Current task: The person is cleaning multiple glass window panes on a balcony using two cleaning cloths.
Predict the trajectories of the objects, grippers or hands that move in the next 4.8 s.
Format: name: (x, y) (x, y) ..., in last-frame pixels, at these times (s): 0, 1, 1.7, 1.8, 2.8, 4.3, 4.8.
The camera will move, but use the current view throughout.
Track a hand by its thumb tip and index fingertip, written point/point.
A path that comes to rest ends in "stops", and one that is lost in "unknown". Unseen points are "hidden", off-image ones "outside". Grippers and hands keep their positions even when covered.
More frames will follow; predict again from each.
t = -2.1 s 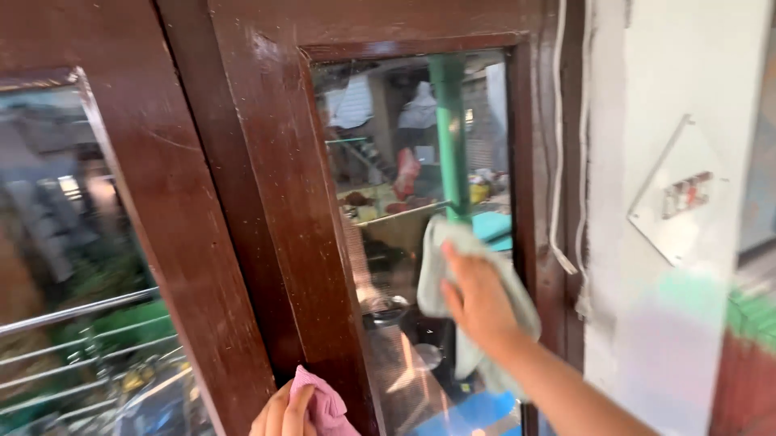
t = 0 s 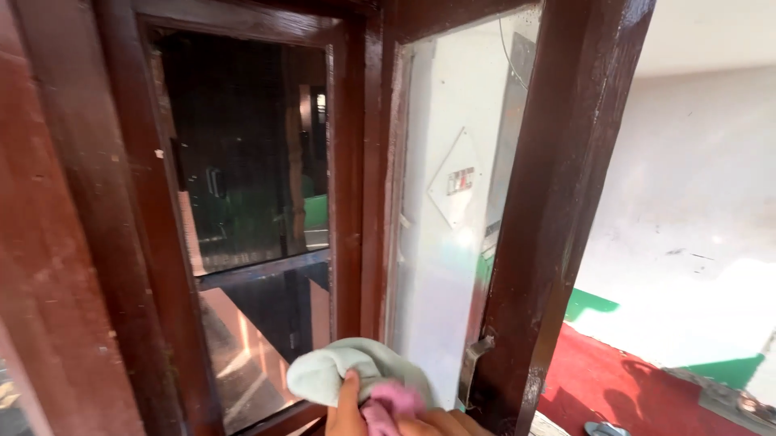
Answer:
pale green cloth: (352, 369) (411, 277) (454, 213) (473, 194) (487, 253) (542, 131) (483, 148)
pink cloth: (390, 408) (529, 335) (544, 302) (544, 301) (552, 302) hidden hidden
left hand: (356, 371)/(379, 368) (408, 263)/(410, 251) (470, 204)/(458, 201) (487, 189)/(474, 177) (485, 249)/(491, 224) (545, 124)/(545, 88) (492, 139)/(484, 105)
right hand: (467, 397)/(472, 382) (563, 304)/(574, 301) (566, 273)/(574, 271) stops

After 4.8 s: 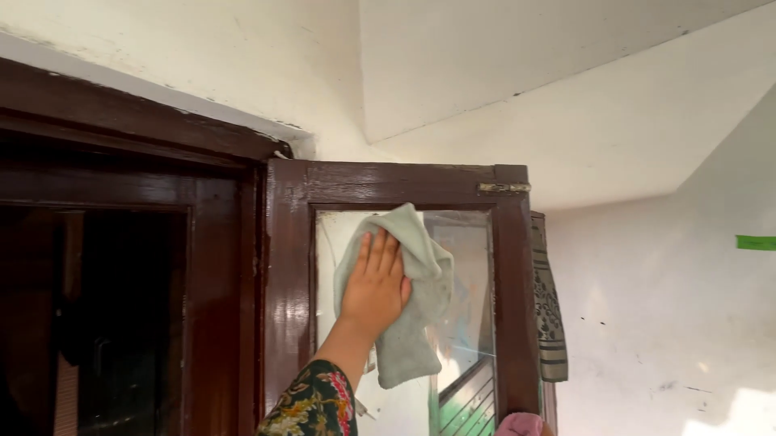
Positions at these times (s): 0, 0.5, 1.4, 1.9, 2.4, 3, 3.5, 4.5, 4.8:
pale green cloth: (403, 291) (372, 312) (381, 339) (382, 283) (353, 305) (365, 296) (407, 308) (408, 274) (365, 307)
pink cloth: hidden hidden (339, 365) (313, 335) (307, 328) (318, 334) (315, 338) (316, 335) (304, 361)
left hand: (410, 279)/(396, 243) (371, 294)/(354, 257) (364, 336)/(368, 292) (311, 299)/(297, 253) (310, 308)/(285, 260) (312, 319)/(313, 283) (305, 312)/(306, 283) (312, 321)/(304, 286) (307, 330)/(302, 293)

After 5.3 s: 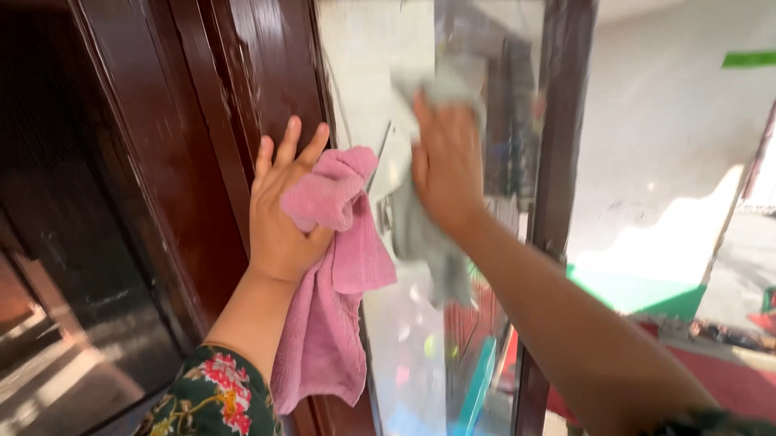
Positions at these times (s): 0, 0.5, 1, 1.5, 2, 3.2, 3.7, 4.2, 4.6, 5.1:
pale green cloth: (430, 194) (432, 374) (426, 300) (458, 244) (443, 317) (422, 254) (413, 258) (415, 346) (444, 226) (506, 302)
pink cloth: (333, 260) (355, 269) (357, 266) (364, 266) (360, 277) (347, 295) (348, 303) (350, 326) (358, 344) (363, 337)
left hand: (343, 193)/(331, 154) (359, 209)/(329, 208) (361, 234)/(326, 193) (363, 232)/(330, 212) (357, 235)/(332, 220) (346, 244)/(327, 219) (329, 248)/(323, 231) (327, 262)/(331, 246) (335, 288)/(333, 276) (346, 289)/(327, 277)
right hand: (417, 157)/(420, 105) (431, 327)/(456, 306) (369, 283)/(387, 252) (423, 255)/(444, 233) (429, 297)/(455, 279) (397, 287)/(407, 255) (387, 300)/(389, 267) (404, 361)/(403, 330) (455, 217)/(459, 196) (479, 318)/(503, 296)

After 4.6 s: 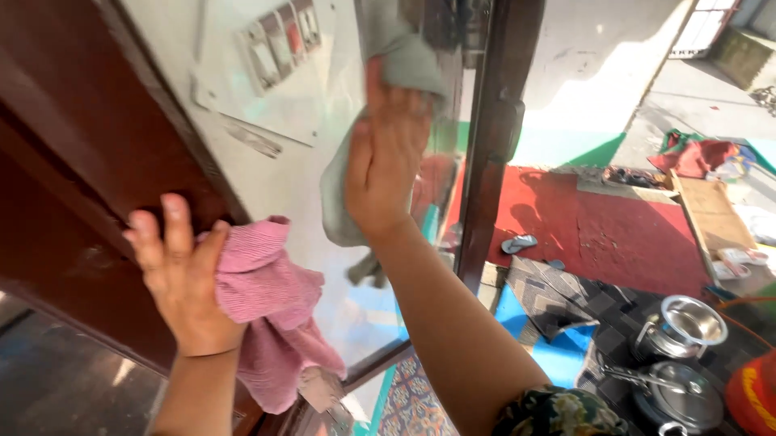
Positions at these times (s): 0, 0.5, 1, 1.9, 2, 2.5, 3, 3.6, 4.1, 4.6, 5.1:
pale green cloth: (376, 145) (457, 226) (429, 328) (382, 295) (385, 233) (390, 266) (373, 354) (370, 346) (304, 383) (372, 270) (304, 408)
pink cloth: (273, 309) (280, 298) (280, 307) (266, 298) (260, 295) (251, 301) (253, 302) (266, 304) (265, 292) (257, 294) (253, 297)
left hand: (230, 241)/(224, 225) (248, 240)/(216, 228) (259, 247)/(224, 216) (261, 242)/(217, 201) (257, 242)/(215, 200) (243, 242)/(207, 203) (241, 242)/(203, 205) (254, 244)/(214, 206) (252, 239)/(215, 203) (254, 239)/(213, 203) (245, 236)/(204, 198)
right hand: (391, 132)/(396, 97) (426, 247)/(454, 219) (440, 311)/(466, 286) (374, 301)/(399, 275) (364, 266)/(382, 231) (355, 288)/(381, 262) (398, 327)/(407, 320) (356, 339)/(368, 331) (307, 310)/(332, 290) (305, 271)/(326, 254) (340, 358)/(347, 354)

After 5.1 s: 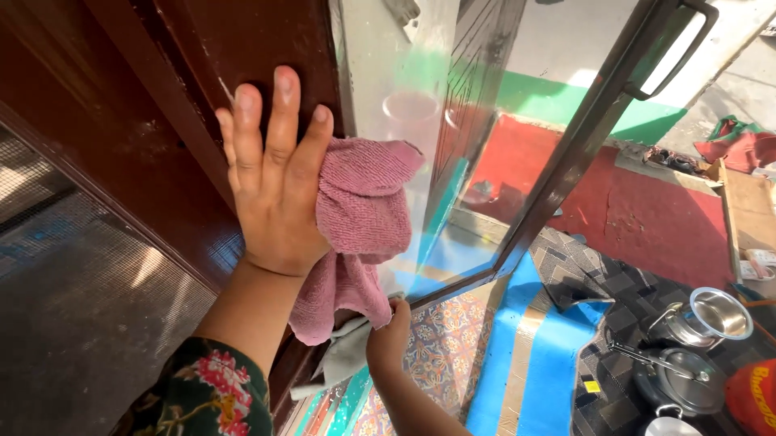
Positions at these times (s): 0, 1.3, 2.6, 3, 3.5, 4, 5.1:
pale green cloth: (343, 351) (370, 204) outside outside outside outside outside
pink cloth: (360, 230) (256, 218) outside outside outside outside outside
brown wooden window shutter with glass pane: (461, 79) (461, 79) (461, 79) (461, 79) (461, 79) outside outside
left hand: (356, 160)/(324, 107) (249, 202)/(232, 184) outside outside outside unknown
right hand: (382, 308)/(389, 305) (356, 193)/(370, 151) unknown

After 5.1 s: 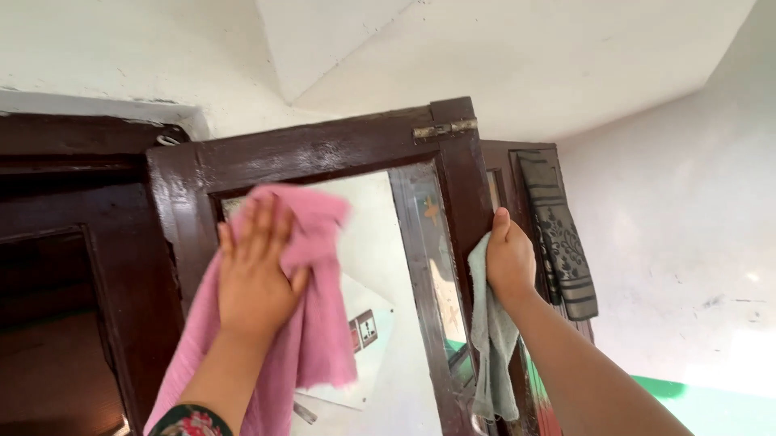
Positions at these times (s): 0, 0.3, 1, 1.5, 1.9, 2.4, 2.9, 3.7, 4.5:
pale green cloth: (490, 327) (489, 330) (490, 328) (500, 327) (497, 335) (491, 350) (519, 356) (514, 403) outside
pink cloth: (285, 309) (344, 299) (292, 334) (418, 421) outside (345, 383) outside outside outside
brown wooden window shutter with glass pane: (352, 327) (345, 341) (347, 356) (349, 355) (356, 366) (359, 380) (373, 397) (366, 417) (358, 426)
left hand: (313, 266)/(299, 208) (358, 241)/(322, 190) (304, 267)/(268, 226) (465, 391)/(456, 334) outside (302, 304)/(254, 286) outside/(472, 413) outside (397, 414)/(355, 378)
right hand: (502, 210)/(493, 238) (499, 207)/(491, 234) (497, 207)/(490, 235) (501, 214)/(500, 247) (502, 221)/(501, 255) (498, 250)/(496, 264) (503, 281)/(505, 292) (528, 295)/(524, 316) (541, 355)/(533, 374)

